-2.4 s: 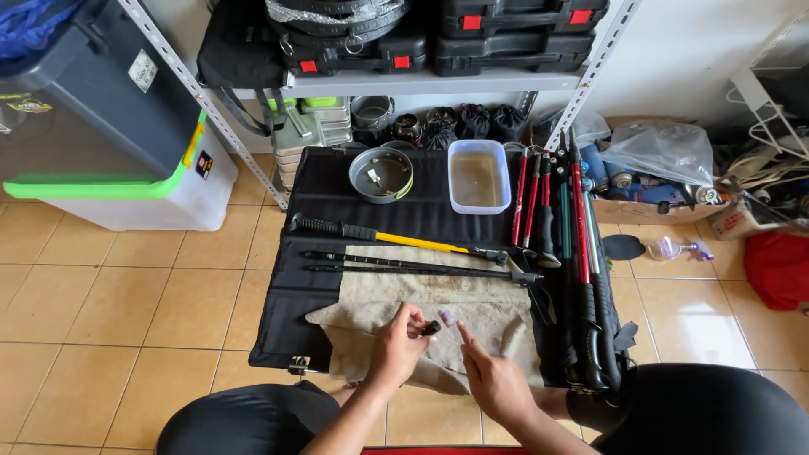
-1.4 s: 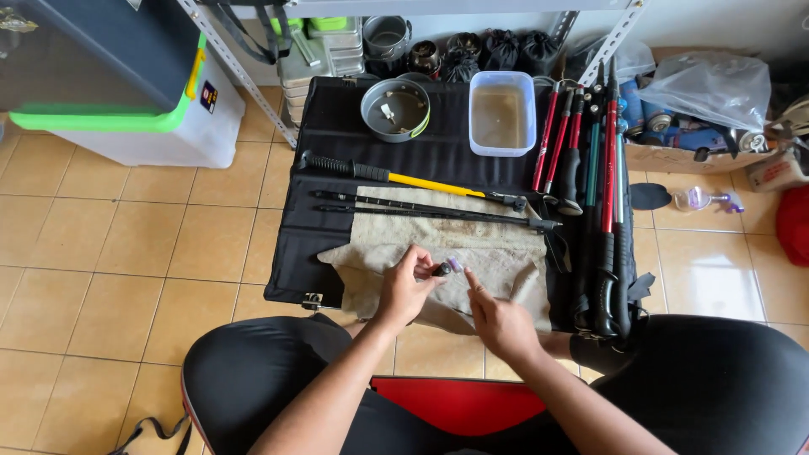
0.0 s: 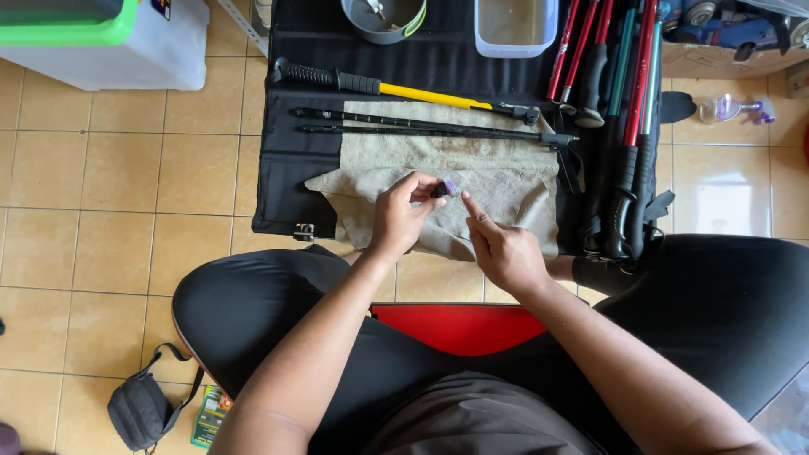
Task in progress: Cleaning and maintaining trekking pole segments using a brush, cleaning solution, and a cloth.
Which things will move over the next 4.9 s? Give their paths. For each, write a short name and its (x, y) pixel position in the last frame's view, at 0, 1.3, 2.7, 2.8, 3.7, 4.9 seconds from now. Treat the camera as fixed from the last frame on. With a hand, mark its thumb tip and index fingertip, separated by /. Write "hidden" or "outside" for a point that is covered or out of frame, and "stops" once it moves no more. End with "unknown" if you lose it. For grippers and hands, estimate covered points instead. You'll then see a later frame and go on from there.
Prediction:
small black pole tip cap: (441, 190) (448, 202) (425, 182) (433, 188) (436, 188) (448, 196)
left hand: (446, 200)/(440, 184) (455, 213)/(452, 199) (431, 191)/(426, 175) (441, 198)/(436, 183) (446, 198)/(441, 183) (456, 207)/(449, 194)

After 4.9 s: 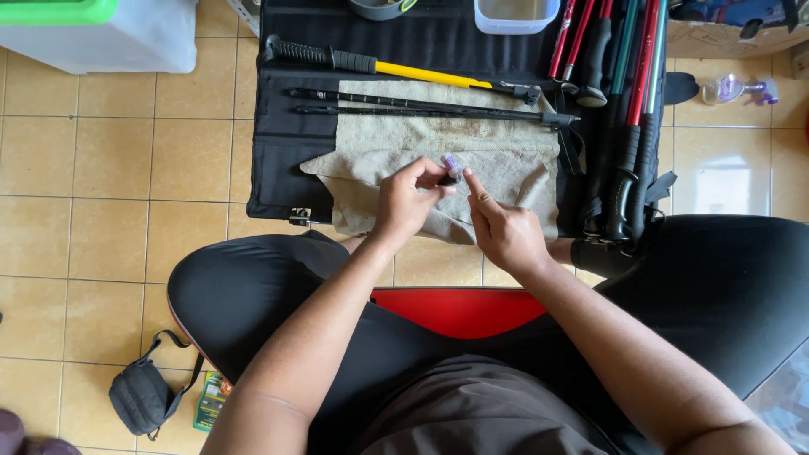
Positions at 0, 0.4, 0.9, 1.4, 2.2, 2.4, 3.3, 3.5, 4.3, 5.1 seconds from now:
purple and clear toothbrush: (469, 178) (471, 176) (471, 176) (531, 45) (534, 9) outside (539, 31) (542, 31) (467, 224) (486, 188)
small black pole tip cap: (447, 178) (442, 169) (447, 176) (435, 174) (432, 174) (432, 173) (432, 172) (431, 170) (410, 156) (426, 165)
left hand: (456, 190)/(448, 176) (451, 183)/(443, 170) (454, 188)/(448, 174) (438, 187)/(433, 171) (435, 186)/(431, 169) (435, 188)/(431, 171) (437, 187)/(434, 169) (438, 183)/(433, 167) (414, 170)/(410, 154) (430, 176)/(426, 159)
right hand: (478, 206)/(463, 171) (479, 205)/(466, 169) (479, 204)/(467, 170) (529, 69)/(531, 56) (541, 16)/(538, 15) (559, 11)/outside (541, 71)/(545, 38) (543, 70)/(546, 38) (493, 239)/(472, 225) (500, 203)/(495, 197)

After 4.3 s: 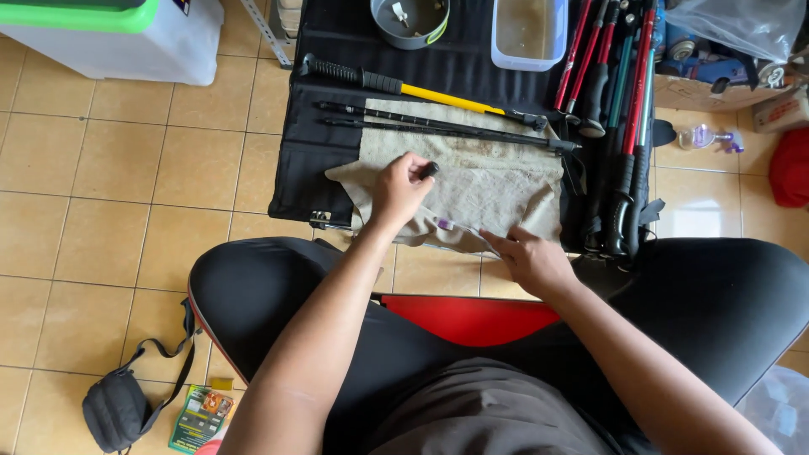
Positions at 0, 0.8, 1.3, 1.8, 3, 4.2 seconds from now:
purple and clear toothbrush: (479, 234) (495, 203) (490, 192) (488, 193) (491, 189) (496, 187)
small black pole tip cap: (429, 169) (445, 178) (449, 182) (452, 185) (455, 183) (451, 178)
left hand: (431, 182)/(428, 168) (447, 187)/(445, 172) (456, 193)/(448, 175) stops
right hand: (503, 249)/(484, 235) (508, 217)/(503, 212) (504, 213)/(491, 190) (504, 215)/(489, 191) (504, 212)/(490, 187) (512, 209)/(497, 184)

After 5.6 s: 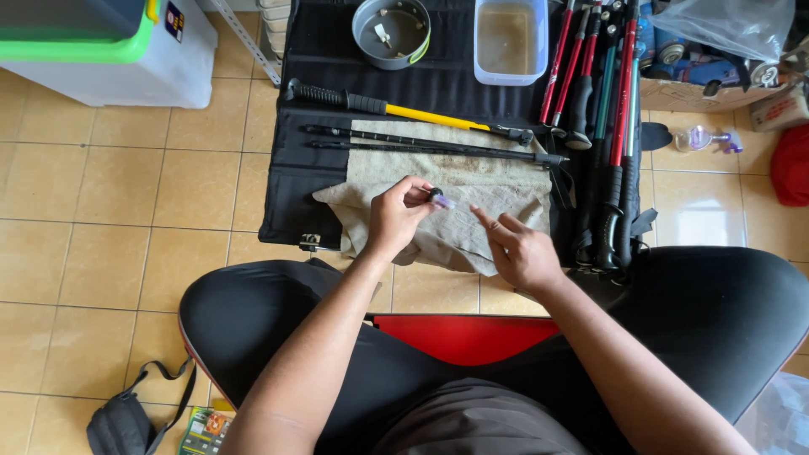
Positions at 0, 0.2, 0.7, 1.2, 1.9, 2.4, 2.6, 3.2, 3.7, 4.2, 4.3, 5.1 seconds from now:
purple and clear toothbrush: (475, 212) (480, 209) (480, 209) (474, 205) (483, 208) (477, 206) (484, 207) (476, 234) (475, 228) (479, 226) (475, 227) (478, 218)
small black pole tip cap: (435, 195) (433, 192) (431, 194) (442, 199) (429, 193) (437, 199) (431, 196) (441, 217) (439, 216) (438, 214) (442, 213) (427, 205)
left hand: (438, 206)/(433, 190) (435, 199)/(433, 183) (437, 201)/(434, 185) (450, 209)/(441, 192) (436, 200)/(430, 185) (445, 207)/(439, 191) (438, 202)/(433, 187) (441, 226)/(442, 211) (439, 224)/(440, 213) (439, 222)/(438, 209) (441, 221)/(444, 210) (431, 217)/(427, 200)
right hand: (494, 234)/(473, 208) (501, 230)/(482, 208) (499, 234)/(479, 208) (493, 230)/(471, 201) (502, 236)/(481, 206) (498, 231)/(476, 202) (506, 228)/(485, 202) (484, 251)/(474, 225) (479, 249)/(471, 222) (483, 250)/(476, 220) (481, 253)/(475, 223) (485, 242)/(476, 211)

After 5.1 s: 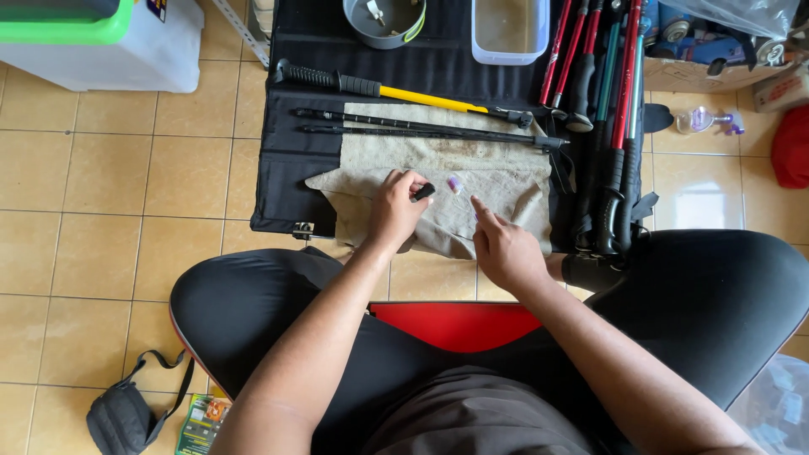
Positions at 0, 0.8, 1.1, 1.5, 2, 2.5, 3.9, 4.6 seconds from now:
purple and clear toothbrush: (475, 205) (502, 199) (497, 198) (492, 164) (499, 161) stops
small black pole tip cap: (423, 192) (423, 198) (423, 198) (432, 203) (445, 200) (450, 202) (457, 203) (458, 193)
left hand: (427, 204)/(423, 187) (399, 187)/(399, 184) (399, 181)/(400, 178) (437, 207)/(421, 200) (445, 212)/(441, 196) (448, 211)/(450, 194) (463, 218)/(453, 195) (457, 215)/(455, 185)
right hand: (483, 230)/(474, 198) (515, 215)/(511, 201) (509, 206)/(507, 195) (512, 171)/(508, 162) (489, 199)/(503, 174) (493, 190)/(491, 182) (475, 188)/(472, 185) (463, 196)/(470, 196)

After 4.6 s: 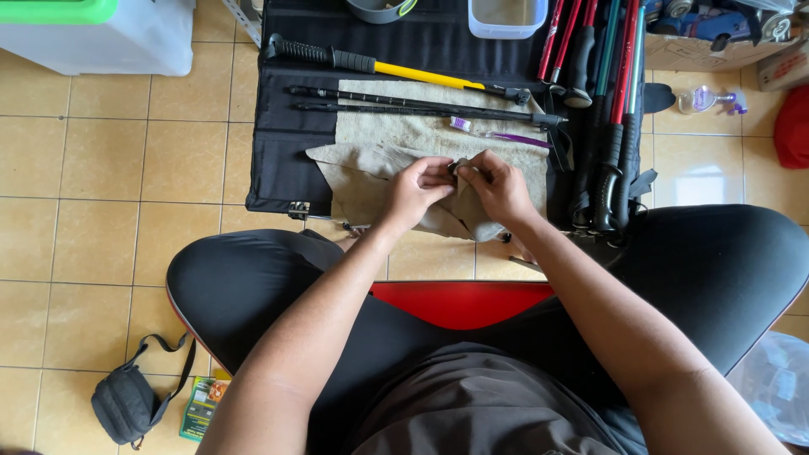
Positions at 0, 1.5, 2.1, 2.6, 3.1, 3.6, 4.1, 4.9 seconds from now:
small black pole tip cap: (455, 168) (448, 173) (444, 185) (448, 171) (444, 165) (430, 172) hidden hidden
beige wiping cloth: (445, 193) (451, 196) (445, 195) (455, 193) (457, 181) (449, 187) stops
left hand: (454, 190)/(452, 160) (442, 189)/(450, 160) (442, 189)/(462, 161) (447, 187)/(450, 158) (445, 181)/(451, 149) (444, 182)/(443, 160) (447, 189)/(448, 166) (434, 191)/(426, 184)
right hand: (460, 171)/(467, 170) (484, 169)/(468, 153) (452, 183)/(462, 175) (472, 150)/(468, 164) (494, 152)/(493, 139) (454, 180)/(453, 162) (465, 160)/(475, 163) (475, 155)/(488, 169)

